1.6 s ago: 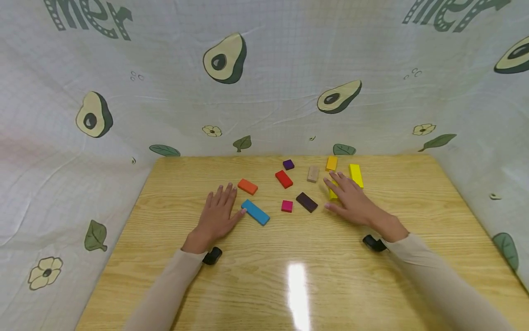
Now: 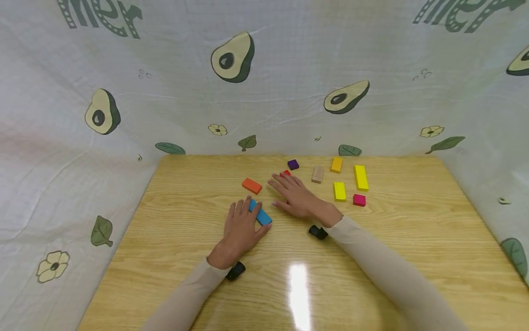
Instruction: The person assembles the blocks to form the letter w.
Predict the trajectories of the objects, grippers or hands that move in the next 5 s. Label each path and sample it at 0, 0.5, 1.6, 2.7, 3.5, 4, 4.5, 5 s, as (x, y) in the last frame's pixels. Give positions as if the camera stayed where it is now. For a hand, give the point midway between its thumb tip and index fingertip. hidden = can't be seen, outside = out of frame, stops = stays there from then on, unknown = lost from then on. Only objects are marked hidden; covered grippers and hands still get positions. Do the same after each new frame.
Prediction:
long blue block: (261, 214) (261, 214) (254, 213) (232, 210) stops
red-orange block: (252, 186) (252, 186) (250, 187) (250, 187) (240, 187) (228, 187) (223, 188) (222, 189)
left hand: (266, 216) (266, 216) (260, 216) (236, 211) stops
right hand: (272, 193) (259, 190) (250, 189) (249, 189) (236, 188) (224, 187) stops

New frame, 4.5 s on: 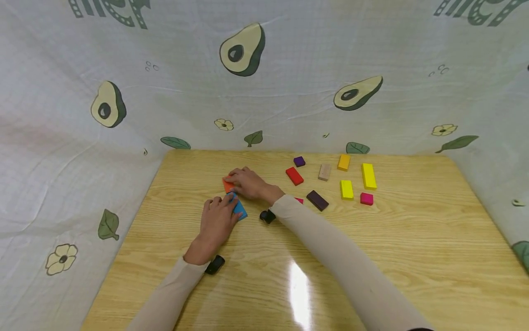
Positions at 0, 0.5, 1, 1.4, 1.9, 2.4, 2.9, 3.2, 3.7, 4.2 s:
small pink square block: (299, 200) (299, 200) (299, 200) (299, 200) (299, 200) (299, 204) (292, 205) (275, 213) (258, 219) (254, 220)
left hand: (239, 210) (240, 210) (239, 210) (237, 205) (233, 199) stops
right hand: (226, 185) (229, 186) (266, 188) (288, 195) (298, 206) (298, 208) (292, 210) (274, 216) (256, 222) (252, 222)

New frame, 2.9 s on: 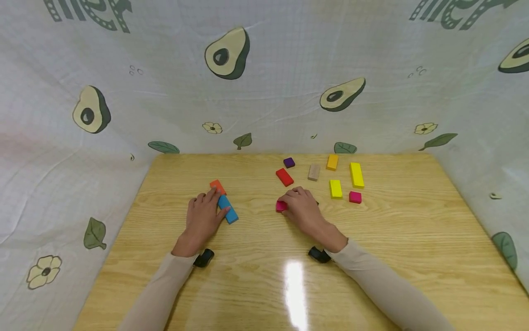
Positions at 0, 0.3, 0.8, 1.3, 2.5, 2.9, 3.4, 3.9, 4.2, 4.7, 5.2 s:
small pink square block: (281, 206) (265, 214) (249, 221) (244, 223) stops
dark brown block: (317, 203) (317, 203) (317, 203) (317, 203) (317, 203) (309, 202) (303, 204) (281, 205) (265, 205) (256, 206) (255, 207)
right hand: (282, 210) (264, 218) (247, 224) (243, 225) (305, 203) (312, 201) (307, 205) (283, 208) (267, 207) (257, 208) (255, 209)

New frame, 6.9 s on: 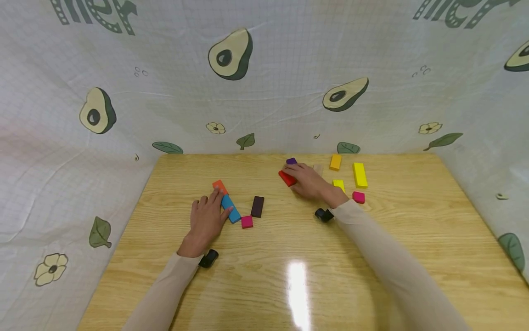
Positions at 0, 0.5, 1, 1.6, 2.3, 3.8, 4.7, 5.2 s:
red block: (287, 178) (283, 181) (269, 184) (261, 185) stops
left hand: (226, 202) (226, 202) (225, 202) (225, 202) (226, 202) (243, 197) (262, 199) (262, 199)
right hand: (288, 179) (283, 182) (268, 186) (260, 187) (260, 188) (284, 181) (299, 166) (294, 163)

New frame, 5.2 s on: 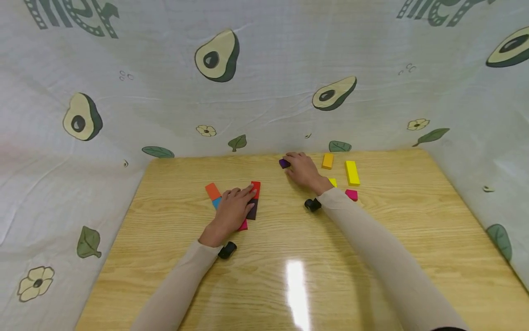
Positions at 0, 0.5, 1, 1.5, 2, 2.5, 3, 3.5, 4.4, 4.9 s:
small purple square block: (284, 163) (283, 165) (278, 171) (269, 179) stops
plain wooden block: (309, 170) (309, 170) (309, 170) (309, 170) (309, 170) (309, 170) (309, 171) (308, 171) (299, 179) (281, 188)
right hand: (286, 163) (285, 165) (280, 171) (270, 179) (267, 179) (269, 176) (300, 172) (311, 173) (300, 179) (282, 189)

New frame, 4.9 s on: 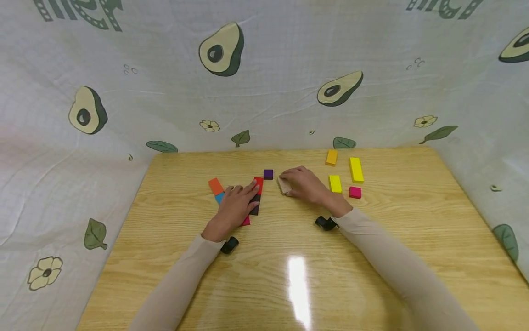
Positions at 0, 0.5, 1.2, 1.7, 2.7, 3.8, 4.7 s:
medium yellow block: (336, 184) (336, 184) (336, 184) (336, 184) (335, 186) (300, 202) (289, 205)
right hand: (285, 185) (281, 187) (280, 187) (294, 185) (335, 187) (299, 204) (287, 211)

